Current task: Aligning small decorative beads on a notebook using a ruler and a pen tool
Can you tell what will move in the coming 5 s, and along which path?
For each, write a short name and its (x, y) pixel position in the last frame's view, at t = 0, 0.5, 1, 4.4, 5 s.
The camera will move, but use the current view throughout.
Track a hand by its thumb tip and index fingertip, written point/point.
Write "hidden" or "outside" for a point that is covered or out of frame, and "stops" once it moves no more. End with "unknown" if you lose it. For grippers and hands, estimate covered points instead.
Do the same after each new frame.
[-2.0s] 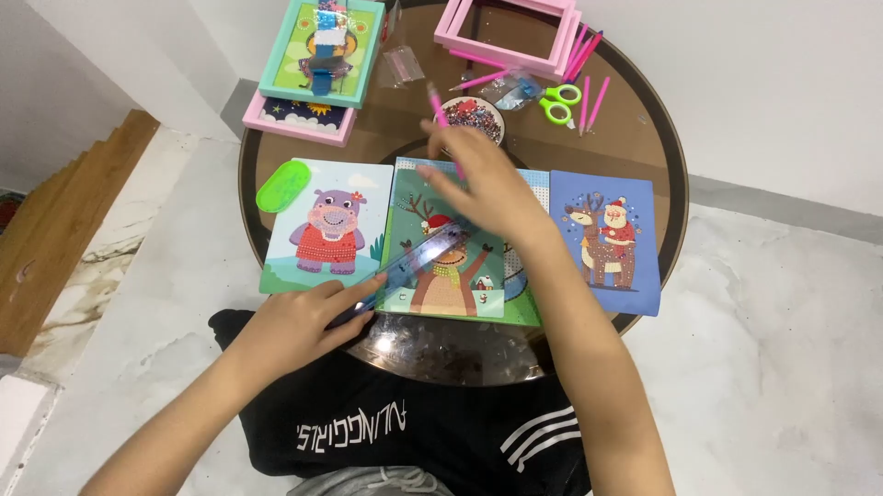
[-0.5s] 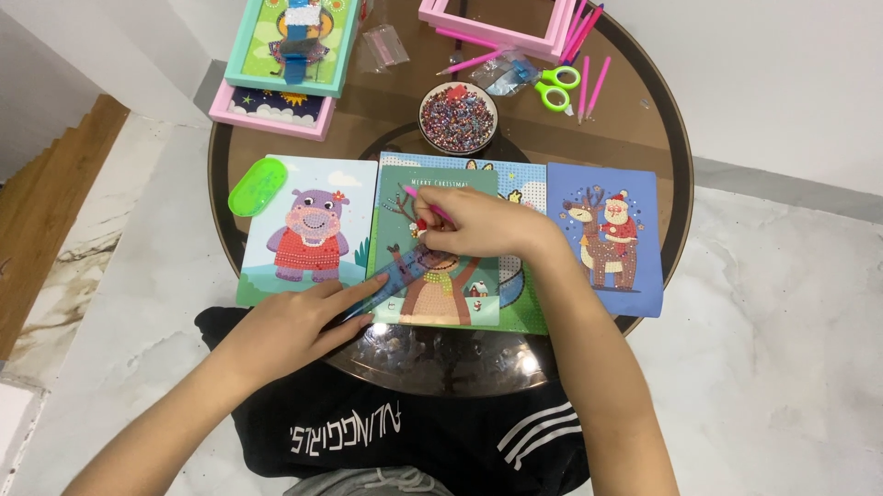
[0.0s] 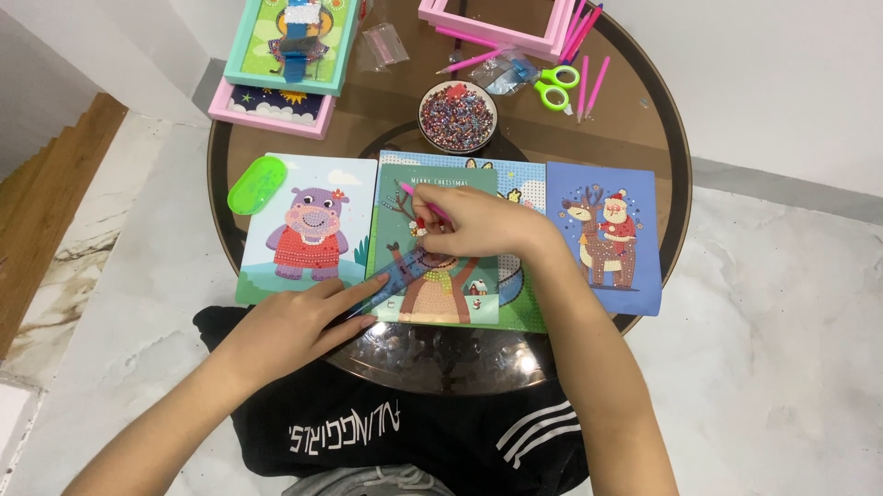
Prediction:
pink pen tool: (433, 208) (430, 170) (440, 144) (475, 117) (474, 118)
translucent blue ruler: (359, 306) (357, 305) (362, 316) (385, 273) (385, 273)
right hand: (431, 239)/(433, 229) (416, 199)/(429, 200) (418, 167)/(454, 186) (448, 132)/(480, 159) (448, 132)/(478, 159)

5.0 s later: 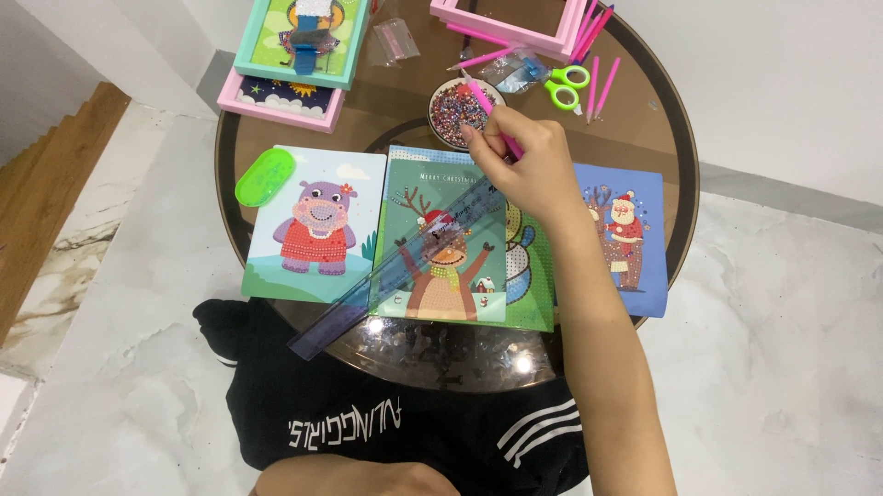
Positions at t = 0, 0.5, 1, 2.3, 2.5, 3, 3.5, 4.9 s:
pink pen tool: (495, 117) (492, 125) (489, 134) (446, 162) (449, 197) (449, 205) (453, 210) (459, 181)
right hand: (468, 131)/(498, 159) (461, 141)/(505, 158) (464, 160)/(503, 163) (412, 192)/(457, 192) (425, 220)/(454, 208) (429, 231)/(455, 222) (442, 236)/(463, 225) (430, 203)/(462, 199)

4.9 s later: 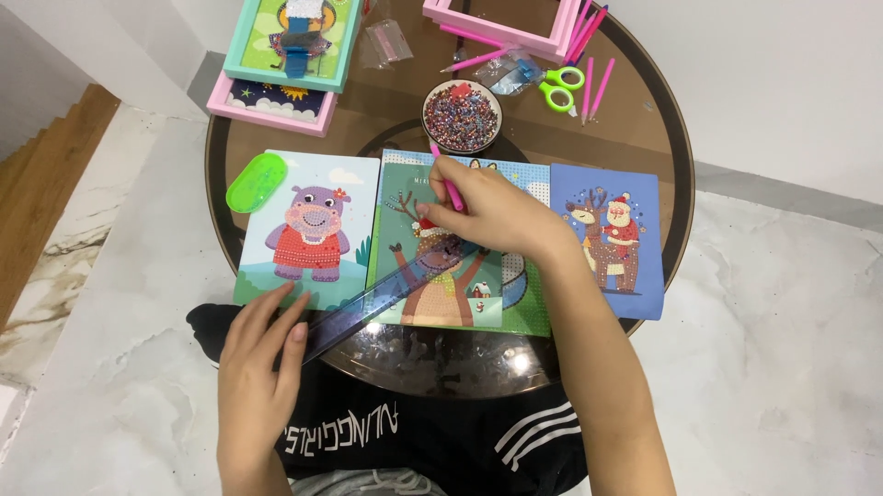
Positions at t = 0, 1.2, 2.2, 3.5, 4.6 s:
pink pen tool: (450, 186) (623, 148) (472, 382) (478, 359) (500, 385)
left hand: (300, 329)/(307, 296) (292, 335)/(302, 303) (439, 417)/(443, 405) (445, 379)/(465, 343) (445, 372)/(466, 340)
right hand: (421, 208)/(453, 204) (651, 142)/(623, 149) (453, 384)/(421, 363) (451, 366)/(462, 319) (490, 369)/(490, 351)

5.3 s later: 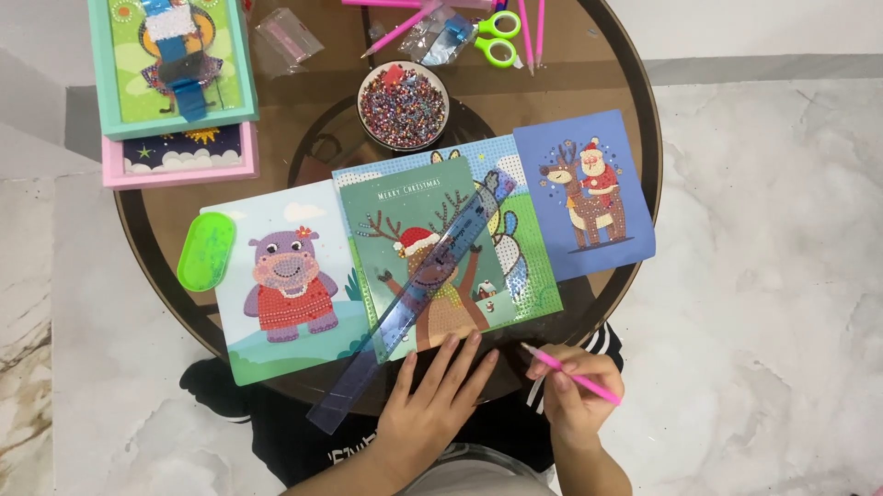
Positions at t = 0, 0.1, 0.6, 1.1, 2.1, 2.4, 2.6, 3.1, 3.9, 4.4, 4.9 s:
pink pen tool: (571, 373) (566, 370) (582, 355) (561, 364) (553, 377) (534, 384) (539, 390) (546, 396) (522, 409) (529, 405) (533, 403)
left hand: (486, 392)/(496, 351) (492, 397)/(498, 359) (486, 406)/(506, 369) (497, 406)/(509, 367) (466, 379)/(476, 362) (487, 378)/(483, 337) (480, 377)/(483, 336) (449, 383)/(469, 392) (453, 380)/(462, 380) (455, 381)/(470, 378) (454, 385)/(464, 395)
right hand: (558, 372)/(566, 370) (566, 373)/(563, 369) (581, 361)/(572, 354) (560, 368)/(563, 360) (542, 377)/(554, 376) (542, 408)/(532, 387) (547, 412)/(534, 390) (570, 413)/(553, 398) (516, 416)/(522, 409) (527, 412)/(519, 404) (534, 417)/(529, 402)

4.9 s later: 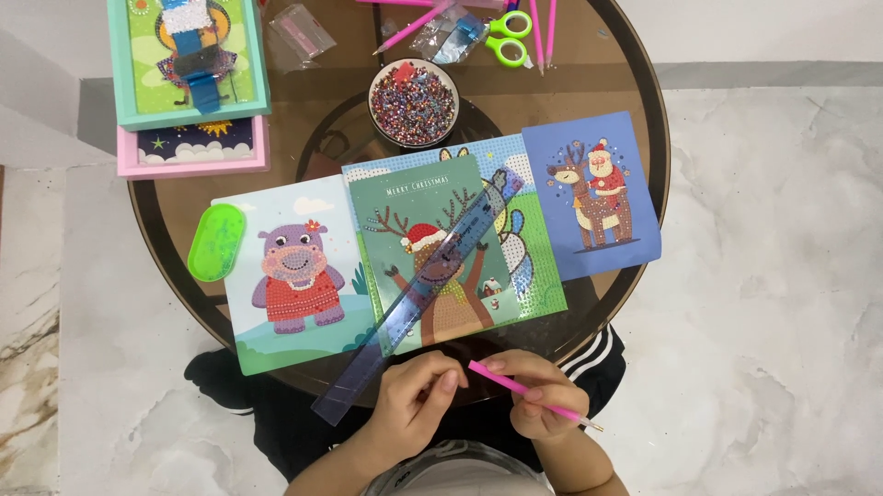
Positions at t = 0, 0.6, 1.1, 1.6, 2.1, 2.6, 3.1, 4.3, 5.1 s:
pink pen tool: (533, 394) (532, 408) (524, 414) (524, 410) (523, 410) (524, 411) (524, 413) (537, 407) (526, 401)
left hand: (454, 375)/(463, 385) (457, 375)/(463, 380) (459, 373)/(461, 381) (457, 372)/(459, 379) (457, 369)/(460, 379) (459, 370)/(461, 379) (461, 371)/(460, 383) (475, 383)/(470, 400) (473, 388)/(451, 409)
right hand: (532, 407)/(528, 393) (533, 415)/(526, 407) (521, 428)/(508, 406) (512, 418)/(498, 398) (512, 422)/(494, 397) (513, 421)/(496, 397) (517, 426)/(496, 401) (547, 418)/(518, 404) (520, 409)/(502, 408)

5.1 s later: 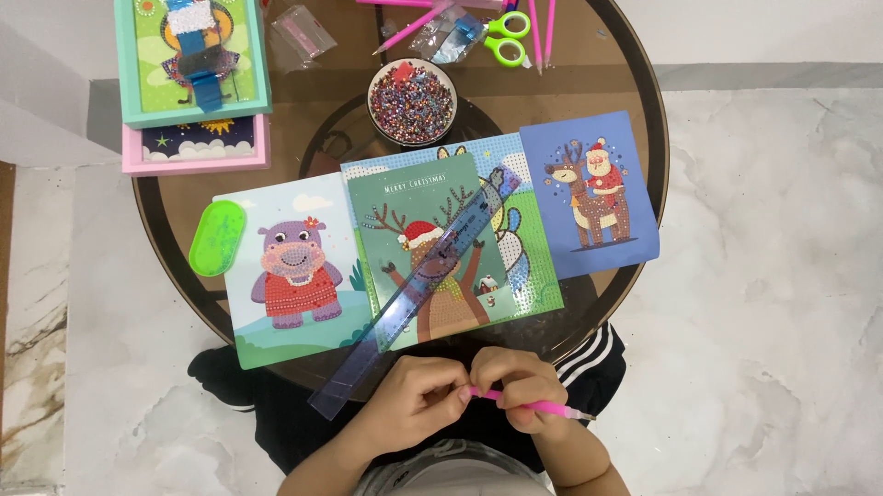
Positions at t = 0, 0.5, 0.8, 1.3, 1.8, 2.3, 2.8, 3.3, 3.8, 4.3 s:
pink pen tool: (527, 402) (529, 404) (530, 406) (540, 408) (528, 407) (531, 409) (541, 404) (532, 405) (530, 404) (544, 395)
left hand: (474, 389)/(452, 409) (477, 393)/(451, 412) (478, 391)/(454, 410) (479, 391)/(463, 409) (479, 391)/(450, 410) (479, 390)/(455, 410) (473, 383)/(461, 403) (475, 387)/(455, 407) (475, 385)/(455, 405) (476, 381)/(472, 399)
right hand: (521, 410)/(502, 409) (526, 413)/(509, 411) (525, 415)/(513, 413) (552, 426)/(517, 410) (530, 420)/(512, 410) (528, 417)/(512, 410) (551, 418)/(516, 402) (530, 415)/(506, 405) (521, 411)/(512, 409) (548, 406)/(519, 394)

